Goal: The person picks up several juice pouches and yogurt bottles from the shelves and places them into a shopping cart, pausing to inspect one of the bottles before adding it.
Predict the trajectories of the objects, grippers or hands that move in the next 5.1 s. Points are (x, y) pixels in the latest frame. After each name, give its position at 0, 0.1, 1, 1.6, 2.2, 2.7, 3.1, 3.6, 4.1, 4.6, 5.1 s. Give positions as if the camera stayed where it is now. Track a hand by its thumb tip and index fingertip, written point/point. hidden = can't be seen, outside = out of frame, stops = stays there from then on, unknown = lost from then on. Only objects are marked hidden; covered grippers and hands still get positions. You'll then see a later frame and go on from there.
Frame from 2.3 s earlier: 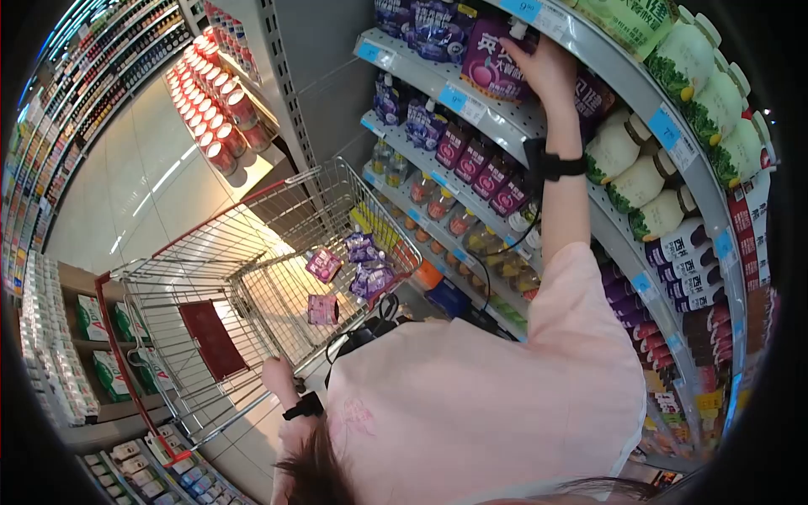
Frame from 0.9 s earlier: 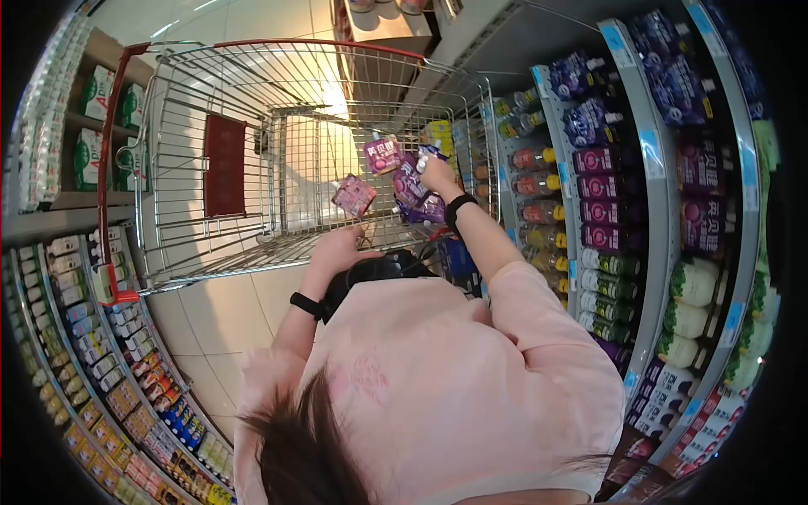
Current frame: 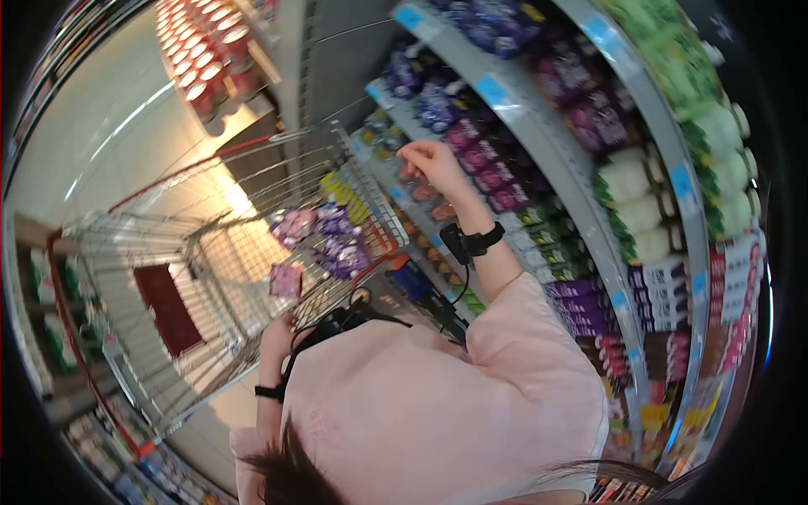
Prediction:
pair of purple juice pouches: (563, 72) (563, 72) (556, 72) (558, 70) (553, 66) (469, 159) (325, 241) (337, 240) (325, 233) stops
pair of purple juice pouches: (598, 121) (598, 121) (598, 121) (598, 121) (598, 121) (598, 121) (598, 121) (598, 121) (598, 121) (587, 105) (584, 107)
right hand: (405, 151)/(403, 158) (485, 122)/(481, 131) (559, 52)/(584, 42) (564, 51)/(578, 46) (575, 54)/(585, 50) (507, 151)/(506, 147) (337, 229)/(335, 227) (355, 230)/(350, 227) (396, 177)/(389, 164) (580, 118)/(602, 101) (596, 100)/(633, 99)

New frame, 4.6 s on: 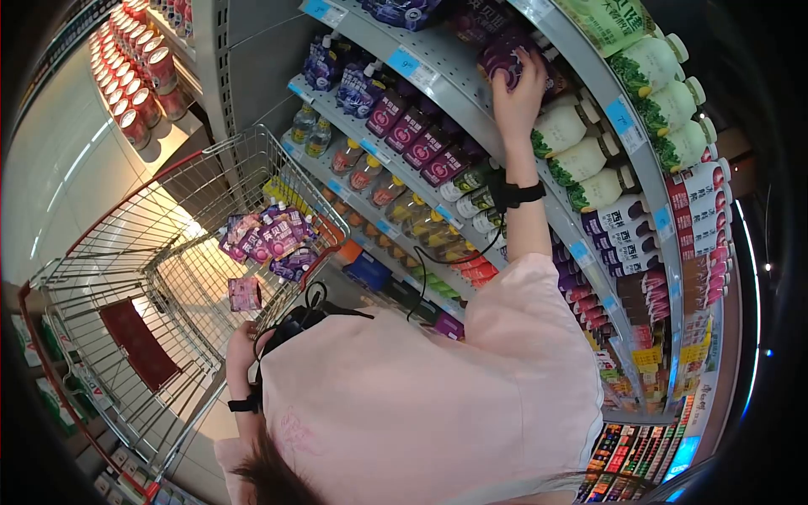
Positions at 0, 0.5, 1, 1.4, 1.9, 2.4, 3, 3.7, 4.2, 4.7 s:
pair of purple juice pouches: (508, 61) (508, 65) (506, 71) (428, 82) (277, 236) (276, 239) (276, 239) (276, 239) (276, 239) hidden
pair of purple juice pouches: hidden hidden hidden (522, 58) (522, 58) (522, 58) (522, 58) (507, 55) (462, 59) (273, 239)
right hand: (497, 71)/(519, 50) (517, 54)/(557, 48) (508, 70)/(528, 58) (460, 78)/(474, 74) (279, 227)/(283, 218) (301, 185)/(300, 166) (481, 56)/(509, 36) (516, 33)/(546, 21) (489, 62)/(491, 57) (278, 231)/(283, 219)

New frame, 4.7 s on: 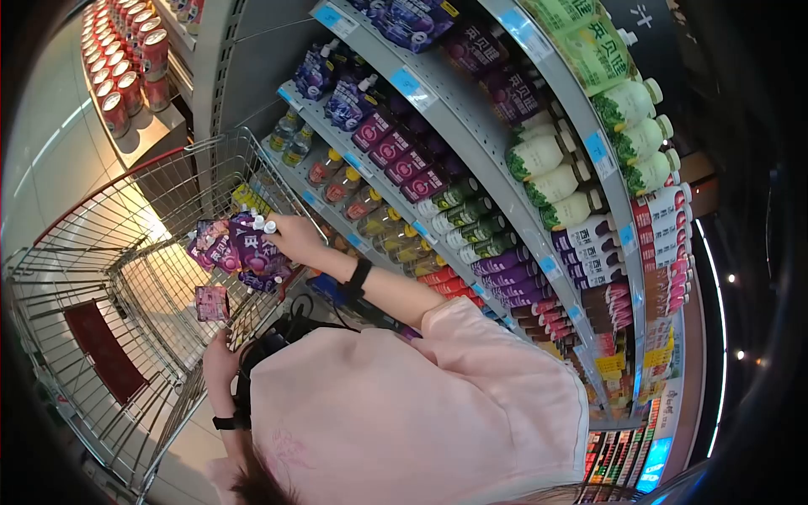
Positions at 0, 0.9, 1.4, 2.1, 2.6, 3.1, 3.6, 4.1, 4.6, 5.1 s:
small blue-violet juice pouches: (314, 71) (314, 71) (314, 71) (314, 71) (314, 71) (314, 71) (314, 71) (314, 71) (310, 74) (272, 102)
right hand: (265, 237)/(270, 226) (357, 171)/(358, 150) (450, 143)/(475, 126) (453, 145)/(473, 126) (455, 145)/(473, 126) (455, 146)/(473, 126) (454, 146)/(473, 126) (339, 144)/(343, 116) (319, 70)/(339, 51) (293, 100)/(300, 100)

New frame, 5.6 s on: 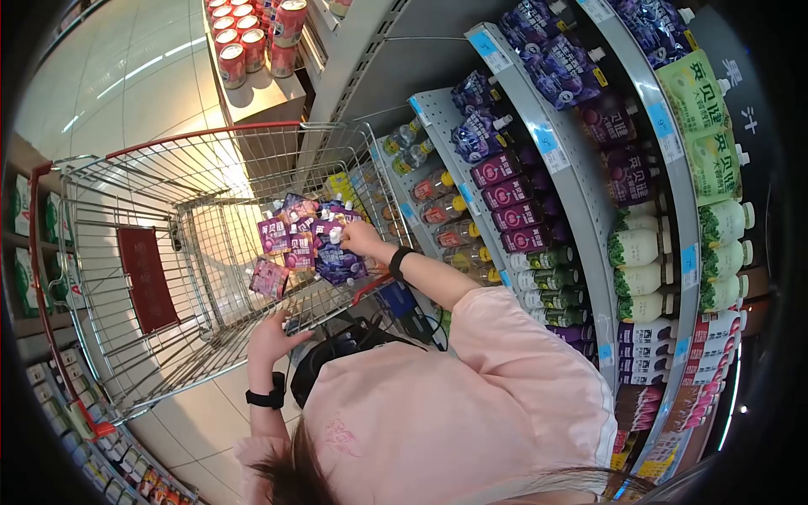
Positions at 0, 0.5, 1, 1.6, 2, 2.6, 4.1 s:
small blue-violet juice pouches: (478, 136) (478, 136) (470, 136) (348, 250) (352, 258) stops
right hand: (343, 245)/(350, 243) (467, 126)/(490, 100) (473, 142)/(473, 129) (363, 235)/(364, 222) (418, 258)/(418, 246) (588, 178)/(610, 155) (619, 131)/(634, 127)

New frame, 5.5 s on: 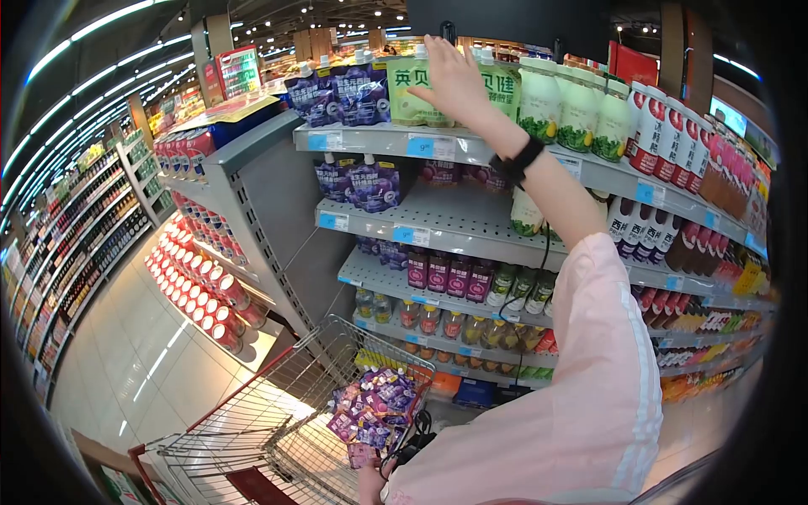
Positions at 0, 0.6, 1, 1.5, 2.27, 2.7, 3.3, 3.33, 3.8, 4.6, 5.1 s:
bunch of green juice pouches: (419, 92) (417, 92) (424, 92) (426, 86) (340, 327) (374, 400) (384, 417) (385, 417) (381, 412) (368, 402) (373, 401)
right hand: (412, 85)/(428, 40) (417, 84)/(437, 59) (424, 74)/(438, 58) (429, 62)/(444, 48) (349, 300)/(348, 292) (361, 391)/(358, 387) (374, 409)/(379, 404) (373, 409)/(382, 405) (380, 403)/(376, 399) (379, 394)/(375, 394) (386, 402)/(384, 400)

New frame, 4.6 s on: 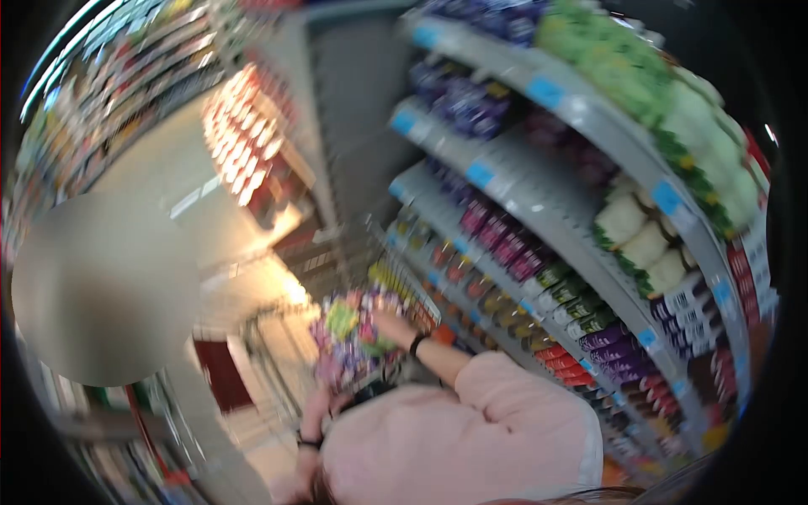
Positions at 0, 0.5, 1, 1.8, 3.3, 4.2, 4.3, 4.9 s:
bunch of green juice pouches: (360, 326) (366, 327) (389, 367) (389, 367) (389, 367) (389, 367) (389, 367) hidden
bunch of green juice pouches: (625, 73) (625, 73) (625, 73) (629, 75) (371, 314) (394, 345) stops
right hand: (375, 321)/(371, 319) (377, 332)/(376, 329) (404, 248)/(395, 214) (625, 21)/(639, 31) (345, 284)/(358, 283) (390, 257)/(391, 247) (401, 215)/(403, 190) (568, 34)/(568, 33)

